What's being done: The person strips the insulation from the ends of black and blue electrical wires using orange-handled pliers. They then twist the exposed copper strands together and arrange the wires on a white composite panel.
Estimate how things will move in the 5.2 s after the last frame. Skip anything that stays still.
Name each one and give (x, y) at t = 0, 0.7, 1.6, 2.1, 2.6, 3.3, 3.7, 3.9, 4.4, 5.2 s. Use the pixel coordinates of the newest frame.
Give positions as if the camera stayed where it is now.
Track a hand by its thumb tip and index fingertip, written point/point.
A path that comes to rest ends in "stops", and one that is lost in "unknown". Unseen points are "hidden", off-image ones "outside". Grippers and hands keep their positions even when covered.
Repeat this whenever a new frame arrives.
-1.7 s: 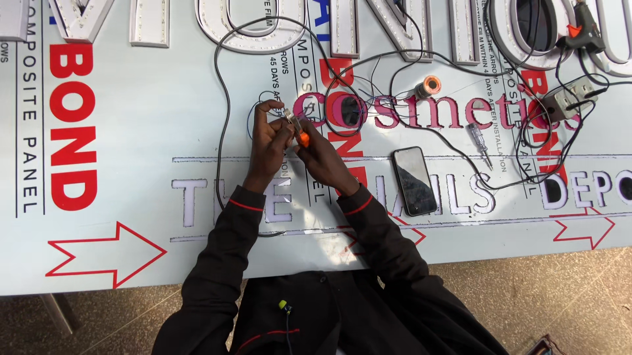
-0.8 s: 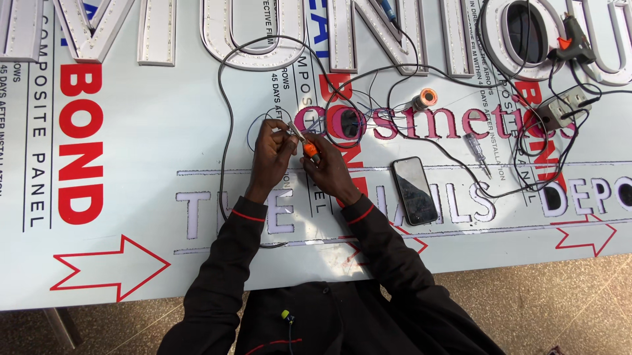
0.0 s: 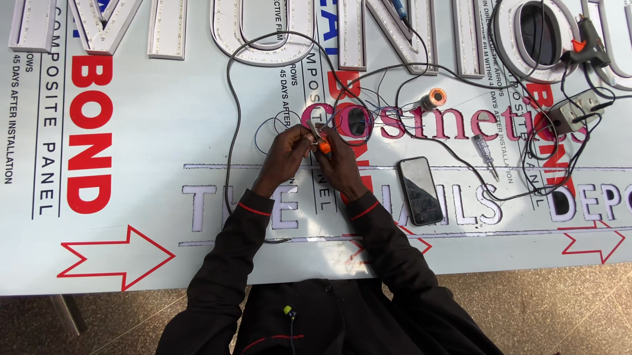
orange-handled pliers: (321, 142) (318, 146) (314, 146) (314, 142) (344, 121) (334, 132) (326, 134) (351, 123) (379, 114) (384, 113)
thin blue wire: (271, 120) (332, 132) (281, 122) (261, 118) (271, 116) (303, 134) (289, 138) (312, 139) (315, 134) (316, 134)
left hand: (313, 136)/(319, 146) (312, 150)/(307, 158) (308, 141)/(312, 151) (304, 137)/(304, 143) (264, 126)/(273, 135) (291, 144)/(299, 129) (302, 155)/(305, 127) (299, 151)/(303, 153) (285, 153)/(294, 154) (284, 155)/(294, 155)
right hand: (313, 150)/(315, 131) (315, 147)/(315, 121) (310, 154)/(312, 145) (311, 158)/(310, 148) (334, 130)/(340, 116) (315, 148)/(319, 132) (305, 150)/(310, 138) (329, 132)/(337, 121) (359, 118)/(371, 107) (363, 114)/(375, 103)

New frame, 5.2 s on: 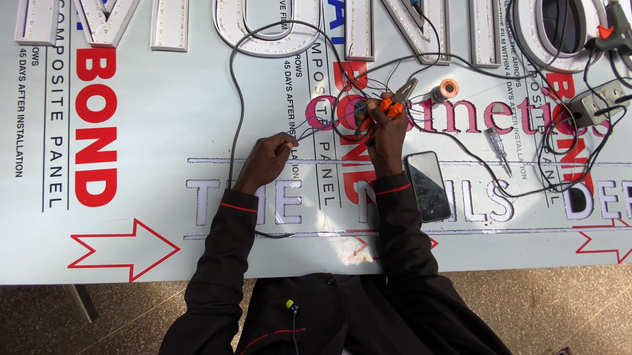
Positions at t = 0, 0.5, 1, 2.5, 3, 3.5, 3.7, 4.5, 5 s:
orange-handled pliers: (392, 106) (377, 119) (318, 143) (323, 143) (330, 145) (328, 146) (329, 149) (330, 152) (374, 99)
thin blue wire: (321, 128) (301, 129) (330, 122) (337, 118) (341, 121) (333, 126) (336, 130) (337, 131) (317, 142)
left hand: (288, 150)/(299, 150) (272, 127)/(282, 121) (306, 137)/(309, 115) (315, 135)/(318, 145) (322, 140)/(322, 150) (320, 145)/(321, 153) (321, 149)/(320, 158) (322, 157)/(324, 161) (293, 132)/(300, 135)
right hand: (369, 107)/(383, 95) (369, 120)/(367, 111) (309, 156)/(308, 141) (315, 153)/(319, 134) (319, 147)/(323, 140) (325, 146)/(320, 122) (324, 144)/(321, 123) (323, 155)/(322, 141) (374, 110)/(375, 98)

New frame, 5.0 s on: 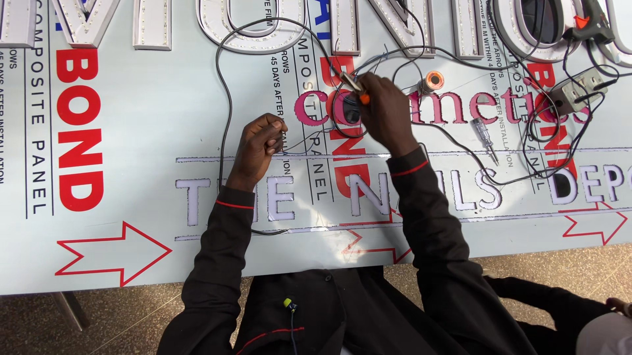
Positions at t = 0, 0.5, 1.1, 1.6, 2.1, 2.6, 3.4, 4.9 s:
orange-handled pliers: (359, 94) (383, 116) (334, 121) (334, 127) (356, 119) (426, 92) (400, 83) (348, 128)
thin blue wire: (304, 138) (291, 136) (307, 130) (311, 122) (316, 126) (320, 117) (355, 110) (256, 137)
left hand: (280, 128)/(287, 132) (260, 132)/(268, 133) (293, 133)/(298, 135) (305, 136)/(307, 120) (299, 132)/(300, 137) (283, 142)/(288, 143) (330, 171)/(323, 172) (326, 152)/(334, 140)
right hand: (359, 105)/(360, 93) (388, 133)/(382, 108) (316, 140)/(314, 133) (307, 139)/(316, 132) (332, 126)/(344, 117) (409, 86)/(423, 80) (386, 76)/(399, 72) (336, 141)/(334, 119)

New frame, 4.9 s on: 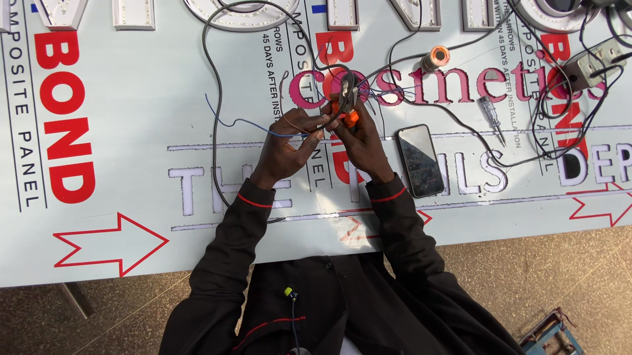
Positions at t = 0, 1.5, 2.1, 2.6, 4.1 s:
orange-handled pliers: (346, 110) (332, 114) (323, 113) (342, 104) (357, 105)
long black cable: (205, 39) (206, 46) (201, 40) (188, 30) (188, 30)
thin blue wire: (247, 122) (282, 81) (302, 109) (311, 140) (324, 154)
left hand: (322, 136)/(331, 123) (321, 118)/(325, 107) (308, 100)/(311, 109) (300, 116)/(299, 124) (316, 150)/(315, 148)
right hand: (333, 125)/(330, 100) (312, 129)/(309, 117) (313, 127)/(314, 120) (333, 125)/(332, 106) (344, 112)/(346, 99)

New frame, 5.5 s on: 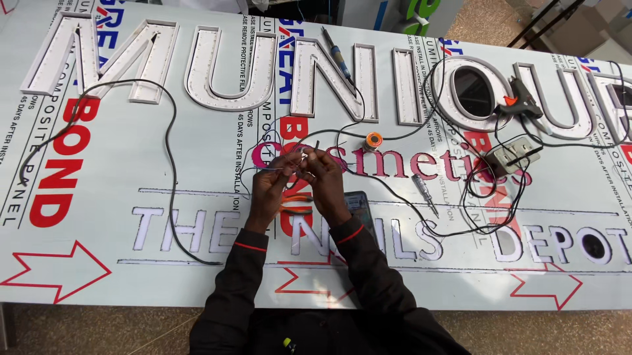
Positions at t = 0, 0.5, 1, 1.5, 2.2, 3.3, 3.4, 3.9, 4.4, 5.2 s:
black wire lead: (326, 131) (315, 125) (327, 132) (347, 135) (323, 132) (196, 114) (210, 123) (244, 131) (258, 125) (247, 118)
thin blue wire: (272, 169) (226, 142) (265, 146) (241, 177) (291, 152) hidden hidden (271, 153) stops
left hand: (291, 171)/(298, 161) (245, 151)/(255, 148) (283, 146)/(293, 152) (267, 193)/(276, 201) (327, 198)/(326, 163) (70, 139)/(91, 127) (86, 141)/(110, 130) (211, 135)/(222, 127) (237, 141)/(228, 135) (234, 149)/(238, 160)
right hand: (311, 158)/(304, 155) (288, 148)/(279, 141) (305, 125)/(296, 123) (382, 106)/(381, 106) (329, 137)/(322, 129) (243, 159)/(229, 157) (243, 142)/(246, 132) (250, 151)/(250, 134) (294, 123)/(291, 121) (270, 97)/(273, 84)

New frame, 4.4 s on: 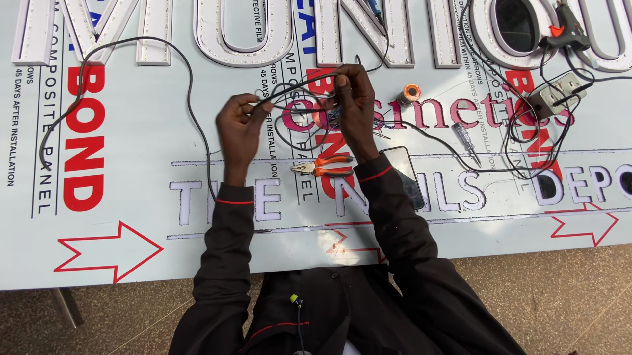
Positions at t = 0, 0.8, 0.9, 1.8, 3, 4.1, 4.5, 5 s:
black wire lead: (296, 83) (289, 75) (286, 56) (294, 76) (307, 94) (352, 156) (364, 85) (371, 65)
thin blue wire: (334, 116) (334, 116) (327, 118) (284, 130) (326, 116) (355, 110) (369, 66) (348, 111)
left hand: (273, 104)/(261, 97) (274, 113)/(278, 125) (265, 103)/(277, 112) (274, 109)/(278, 114) (215, 70)/(220, 61) (354, 117)/(357, 110) (398, 117)/(393, 89) (325, 74)/(340, 84)
right hand: (341, 77)/(335, 75) (319, 47)/(322, 30) (332, 41)/(337, 37) (277, 151)/(269, 137) (277, 79)/(279, 114) (370, 86)/(346, 93) (412, 58)/(382, 31) (453, 52)/(430, 69)

